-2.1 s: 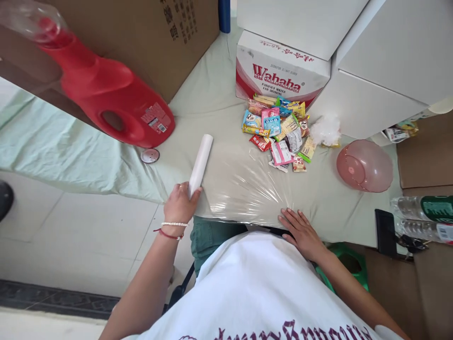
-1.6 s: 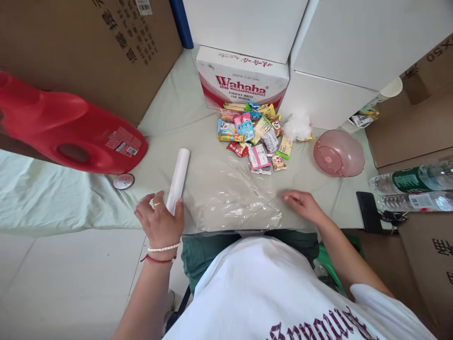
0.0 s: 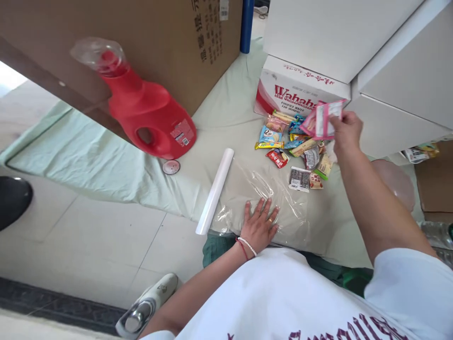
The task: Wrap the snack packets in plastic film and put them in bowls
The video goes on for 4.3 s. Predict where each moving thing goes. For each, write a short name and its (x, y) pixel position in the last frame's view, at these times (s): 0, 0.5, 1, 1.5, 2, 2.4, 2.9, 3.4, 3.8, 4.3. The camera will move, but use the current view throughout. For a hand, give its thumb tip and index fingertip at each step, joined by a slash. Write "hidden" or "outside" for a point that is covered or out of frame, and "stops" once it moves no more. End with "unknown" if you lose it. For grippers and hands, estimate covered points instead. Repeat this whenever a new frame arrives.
pink snack packets: (324, 120) (281, 192) (284, 198) (280, 192) (293, 194) (312, 197) (266, 196) (265, 196) (277, 196) (272, 197)
left hand: (277, 227)/(278, 209) (276, 226)/(277, 209) (273, 237)/(280, 227) (281, 243)/(289, 235) (285, 247)/(290, 237) (287, 246)/(293, 233) (286, 247)/(293, 233) (285, 244)/(294, 234) (285, 244)/(295, 232) (257, 230)/(263, 223)
right hand: (329, 112)/(330, 113) (286, 200)/(279, 193) (293, 207)/(289, 200) (279, 190)/(278, 180) (294, 203)/(292, 183) (311, 204)/(315, 185) (267, 208)/(267, 186) (264, 204)/(270, 188) (275, 206)/(279, 186) (269, 209)/(274, 185)

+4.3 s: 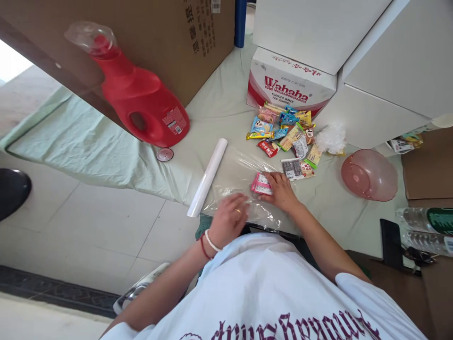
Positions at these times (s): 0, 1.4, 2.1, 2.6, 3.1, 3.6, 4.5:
roll of plastic film: (208, 177) (211, 159) (201, 153) (178, 164) stops
left hand: (245, 211)/(251, 206) (212, 166)/(201, 173) (201, 159)/(188, 160) (221, 172)/(219, 165) (234, 193)/(239, 179) (224, 189)/(223, 196) (221, 204)/(216, 200)
right hand: (259, 195)/(264, 172) (228, 202)/(234, 182) (232, 203)/(237, 183) (235, 194)/(234, 183) (251, 191)/(243, 187) (266, 202)/(262, 190) (257, 193)/(256, 175)

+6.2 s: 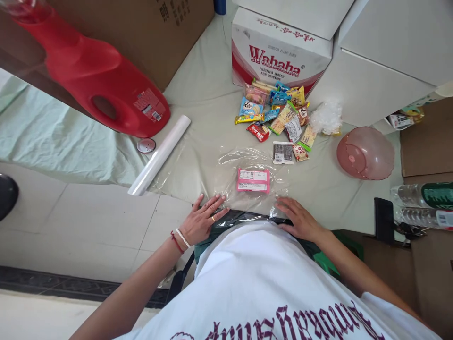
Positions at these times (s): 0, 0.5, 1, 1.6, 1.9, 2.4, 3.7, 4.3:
smooth sheet of plastic film: (251, 185) (253, 172) (253, 169) (253, 169) (254, 168) (254, 171) (252, 175) (250, 177)
grey and white snack packet: (283, 153) (283, 153) (278, 152) (294, 155) (302, 157) stops
left hand: (211, 219)/(229, 208) (223, 171)/(219, 174) (217, 174)/(223, 172) (251, 181)/(258, 177) (252, 182)/(259, 177) (252, 182)/(259, 177) (252, 182)/(260, 177) (235, 176)/(241, 173)
right hand: (279, 223)/(274, 204) (286, 177)/(284, 178) (279, 153)/(275, 150) (281, 153)/(278, 148) (258, 156)/(258, 148) (256, 155)/(253, 156) (251, 166)/(248, 166) (253, 179)/(245, 178)

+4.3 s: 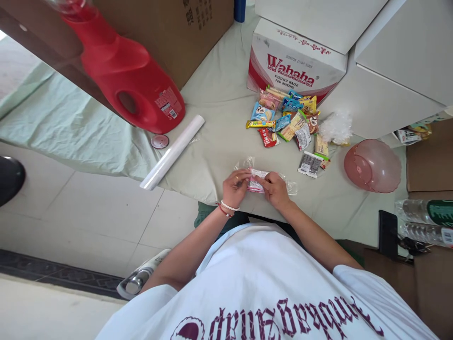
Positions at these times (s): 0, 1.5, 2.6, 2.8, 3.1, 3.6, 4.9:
smooth sheet of plastic film: (260, 180) (272, 180) (268, 187) (258, 182) (259, 180) (259, 176) (366, 162)
pink snack packets: (258, 181) (264, 179) (264, 185) (257, 181) (258, 179) (258, 176) (366, 162)
left hand: (245, 178)/(250, 175) (266, 194)/(262, 182) (260, 197)/(266, 181) (260, 197)/(266, 186) (250, 204)/(259, 202) (234, 200)/(239, 203) (236, 178)/(235, 175)
right hand: (261, 182)/(253, 181) (262, 202)/(256, 195) (284, 181)/(284, 181) (267, 176)/(265, 177) (251, 184)/(254, 177) (243, 187)/(249, 172) (370, 155)/(373, 157)

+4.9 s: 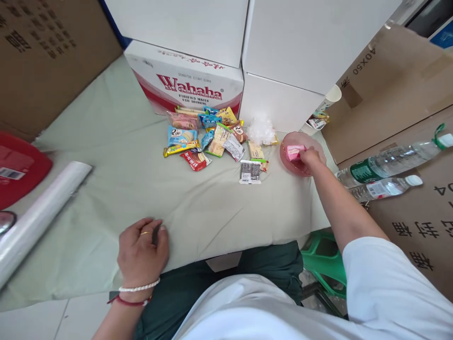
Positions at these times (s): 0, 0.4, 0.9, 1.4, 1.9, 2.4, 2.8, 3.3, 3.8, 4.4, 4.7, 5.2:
crumpled piece of plastic film: hidden hidden (255, 129) (257, 130) (255, 177) (217, 213) (217, 216) (220, 213) (216, 214) (217, 228) (215, 229) (196, 240)
left hand: (163, 227)/(162, 223) (162, 229)/(164, 223) (161, 231)/(165, 226) (162, 231)/(166, 228) (190, 231)/(185, 224) (206, 217)/(203, 219) (200, 220)/(196, 221) (181, 221)/(175, 222) (168, 219)/(162, 223) (170, 220)/(162, 226) (158, 219)/(149, 224) (207, 246)/(213, 253)
right hand: (299, 145)/(302, 146) (298, 175)/(298, 169) (261, 134)/(260, 130) (266, 138)/(261, 132) (252, 173)/(254, 172) (231, 204)/(234, 202) (238, 208)/(242, 207) (258, 200)/(260, 199) (259, 195)/(260, 198) (261, 231)/(256, 239) (259, 235)/(251, 241) (231, 265)/(223, 279)

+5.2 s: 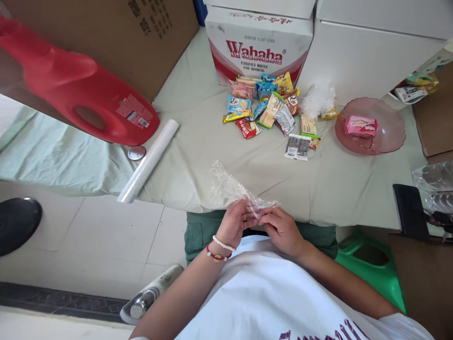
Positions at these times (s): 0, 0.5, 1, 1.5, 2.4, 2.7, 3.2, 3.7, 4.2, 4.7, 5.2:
crumpled piece of plastic film: (241, 191) (245, 183) (241, 179) (259, 172) (276, 168) (283, 167) (258, 178) (267, 176) (264, 179) (263, 181) (258, 183)
left hand: (249, 197)/(252, 206) (254, 190)/(246, 195) (253, 186)/(247, 193) (233, 180)/(225, 184) (241, 181)/(241, 178) (278, 185)/(259, 163) (226, 167)/(223, 169) (236, 151)/(231, 150) (240, 167)/(240, 158) (241, 169)/(234, 153) (236, 171)/(229, 153)
right hand: (266, 220)/(258, 227) (262, 218)/(260, 195) (263, 198)/(257, 194) (296, 176)/(295, 181) unknown

